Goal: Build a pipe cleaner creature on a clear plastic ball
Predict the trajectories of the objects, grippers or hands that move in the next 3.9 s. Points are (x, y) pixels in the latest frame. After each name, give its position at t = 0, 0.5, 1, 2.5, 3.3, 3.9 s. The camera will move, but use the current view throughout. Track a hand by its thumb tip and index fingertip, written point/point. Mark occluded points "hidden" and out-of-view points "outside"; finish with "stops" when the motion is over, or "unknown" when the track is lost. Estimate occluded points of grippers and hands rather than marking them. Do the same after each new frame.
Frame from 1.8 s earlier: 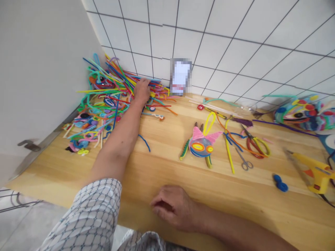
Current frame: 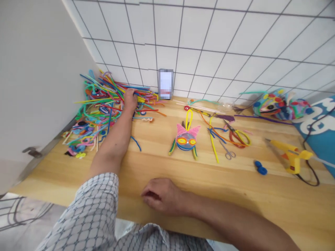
right hand: (141, 201)/(140, 200) (140, 201)/(140, 199) (141, 201)/(140, 198) (135, 204)/(134, 202) (141, 197)/(138, 195) (129, 160)/(131, 144)

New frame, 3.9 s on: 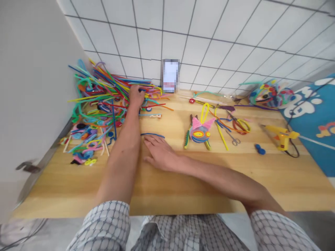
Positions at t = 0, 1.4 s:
short blue pipe cleaner: (153, 135) (153, 120)
right hand: (143, 158)/(141, 142) (158, 179)/(152, 176)

